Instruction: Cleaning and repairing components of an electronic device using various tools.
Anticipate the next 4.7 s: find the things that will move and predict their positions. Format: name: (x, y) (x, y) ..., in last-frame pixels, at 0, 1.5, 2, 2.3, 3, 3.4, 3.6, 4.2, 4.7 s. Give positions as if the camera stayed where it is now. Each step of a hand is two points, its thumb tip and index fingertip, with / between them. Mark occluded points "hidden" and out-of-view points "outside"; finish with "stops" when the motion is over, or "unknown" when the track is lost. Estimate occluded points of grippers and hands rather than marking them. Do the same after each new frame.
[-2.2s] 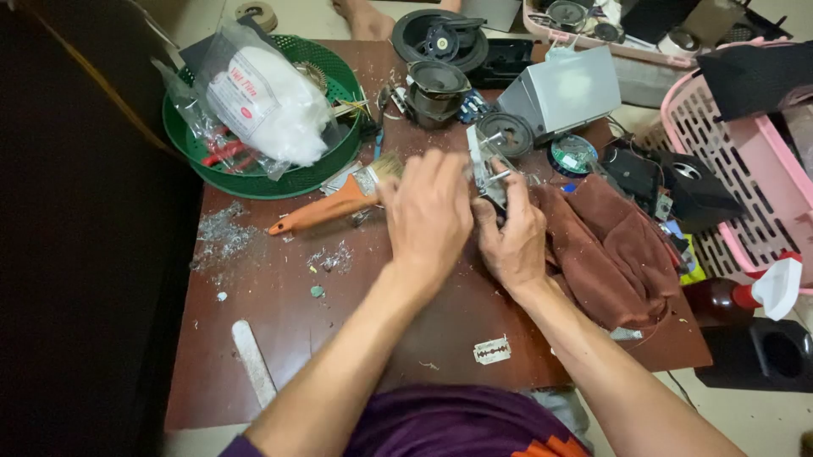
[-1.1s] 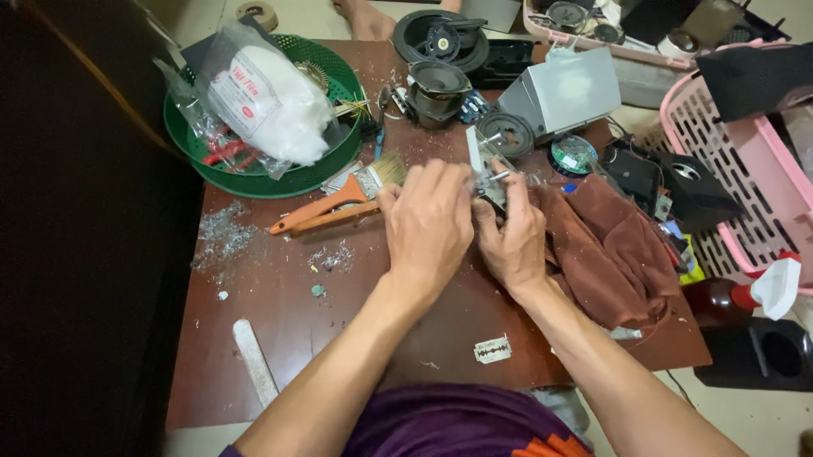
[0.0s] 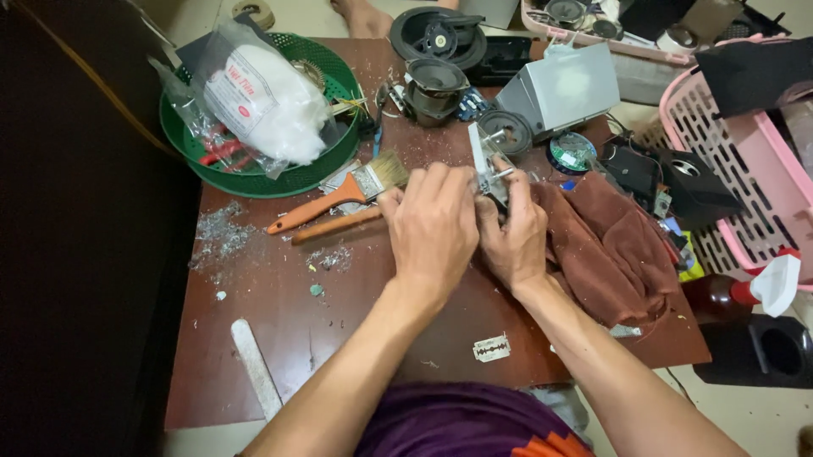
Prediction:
wooden-handled knife: (371, 213) (365, 215) (367, 222) (366, 216) (369, 221) (362, 221) (362, 231) (346, 222) (322, 199)
gray plastic speaker faceplate: (489, 168) (482, 169) (484, 169) (483, 168) (485, 166) (484, 167) (486, 169) (485, 177) (475, 200)
left hand: (468, 186)/(470, 178) (455, 187)/(456, 176) (455, 191)/(457, 183) (457, 187)/(457, 178) (458, 190)/(460, 182) (455, 193)/(456, 181) (452, 201)/(454, 188) (432, 198)/(434, 180) (410, 193)/(414, 183)
right hand: (480, 195)/(498, 158) (469, 195)/(487, 156) (469, 197)/(492, 156) (468, 197)/(490, 157) (475, 194)/(491, 155) (467, 195)/(490, 154) (468, 195)/(492, 153) (466, 209)/(481, 160) (440, 231)/(454, 190)

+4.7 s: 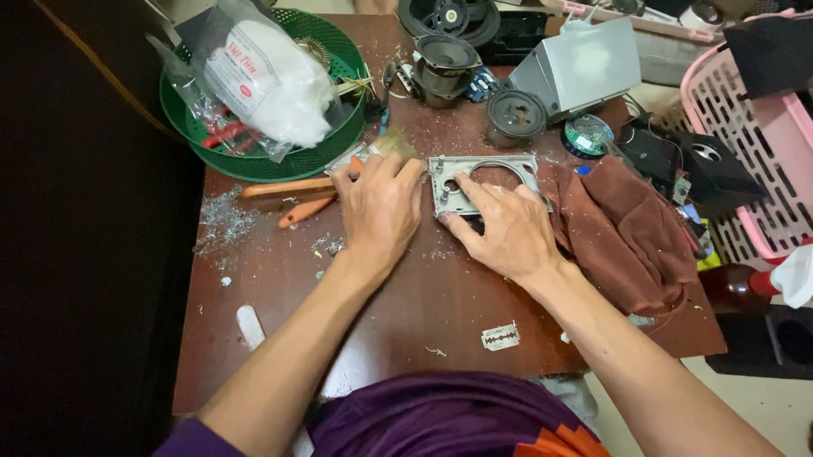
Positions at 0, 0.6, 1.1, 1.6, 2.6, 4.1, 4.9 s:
wooden-handled knife: (325, 185) (319, 219) (336, 235) (332, 233) (340, 253) stops
gray plastic speaker faceplate: (484, 185) (492, 183) (490, 185) (490, 185) (483, 181) (503, 149) (521, 162)
orange-handled paintbrush: (352, 174) (352, 174) (352, 174) (352, 174) (363, 183) (436, 154) (446, 196)
left hand: (416, 178)/(420, 168) (413, 202)/(413, 195) (405, 209)/(413, 186) (380, 203)/(388, 187) (354, 193)/(346, 181) (432, 180)/(429, 148) (435, 225)/(434, 181)
right hand: (446, 218)/(462, 175) (457, 221)/(470, 176) (432, 214)/(436, 194) (461, 165)/(454, 181) (454, 224)/(468, 133) (484, 167)/(536, 122) (536, 189)/(540, 160)

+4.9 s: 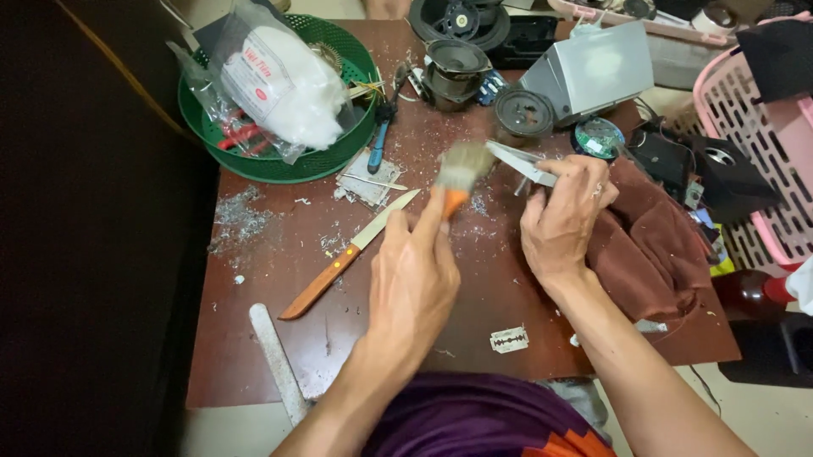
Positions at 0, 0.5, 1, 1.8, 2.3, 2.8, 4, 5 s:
wooden-handled knife: (351, 253) (351, 253) (351, 253) (364, 242) (365, 243) (464, 218) (370, 284) (377, 282)
gray plastic speaker faceplate: (526, 166) (537, 166) (547, 177) (522, 219) (536, 207) (542, 190) (494, 187) (496, 190)
orange-handled paintbrush: (452, 201) (466, 203) (486, 192) (364, 177) stops
left hand: (442, 229)/(440, 186) (452, 238)/(456, 185) (463, 235)/(479, 180) (402, 225)/(389, 205) (391, 206)/(383, 190) (509, 175)/(488, 176) (500, 201)/(470, 181) (502, 214)/(479, 196)
right hand: (541, 193)/(546, 165) (548, 184)/(562, 170) (555, 192)/(567, 178) (517, 263)/(512, 209) (543, 238)/(537, 185) (501, 242)/(544, 176) (507, 230)/(510, 199) (509, 228)/(515, 196)

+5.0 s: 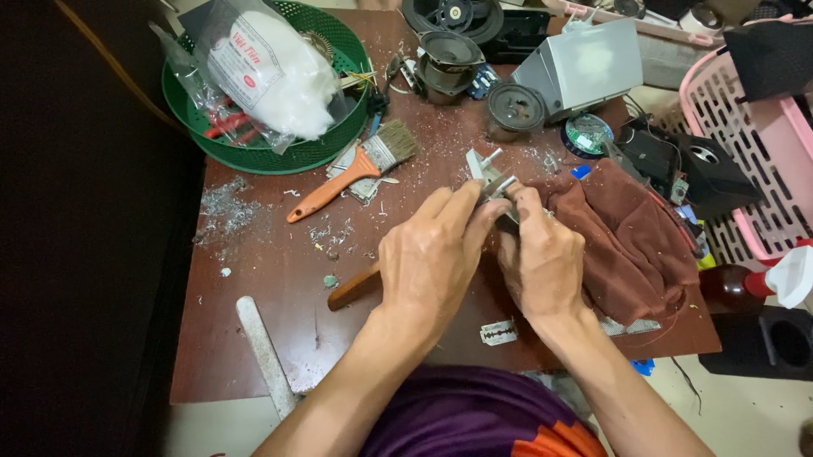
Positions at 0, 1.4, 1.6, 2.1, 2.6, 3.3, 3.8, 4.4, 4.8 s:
wooden-handled knife: (376, 274) (380, 270) (388, 277) (383, 257) (379, 259) (380, 264) (370, 262) (373, 262) (376, 268)
left hand: (499, 208)/(476, 189) (520, 190)/(460, 187) (521, 192)/(479, 197) (522, 195)/(481, 190) (514, 195)/(470, 193) (509, 196)/(475, 195) (511, 198)/(459, 207) (508, 197)/(470, 210) (511, 197)/(471, 203)
right hand: (504, 223)/(511, 191) (516, 210)/(526, 182) (518, 212)/(530, 183) (516, 209)/(528, 188) (517, 217)/(520, 185) (516, 203)/(516, 183) (513, 216)/(515, 183) stops

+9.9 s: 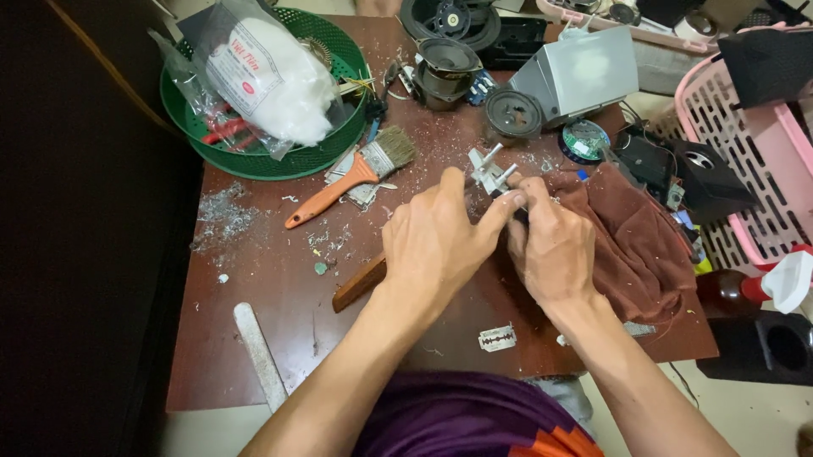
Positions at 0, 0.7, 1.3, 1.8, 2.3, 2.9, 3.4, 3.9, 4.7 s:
wooden-handled knife: (379, 269) (380, 270) (384, 267) (384, 271) (383, 270) (378, 260) (367, 238) (373, 247) (378, 247)
left hand: (516, 198)/(458, 202) (519, 193)/(460, 198) (512, 195)/(476, 212) (514, 196)/(470, 212) (516, 191)/(466, 206) (516, 193)/(462, 201) (529, 219)/(448, 174) (528, 209)/(470, 208) (537, 206)/(474, 198)
right hand: (513, 214)/(518, 182) (516, 213)/(520, 182) (512, 213)/(517, 185) (517, 214)/(520, 182) (516, 214)/(520, 180) (514, 212)/(518, 179) (529, 220)/(529, 199) (524, 219)/(529, 191) (529, 217)/(533, 189)

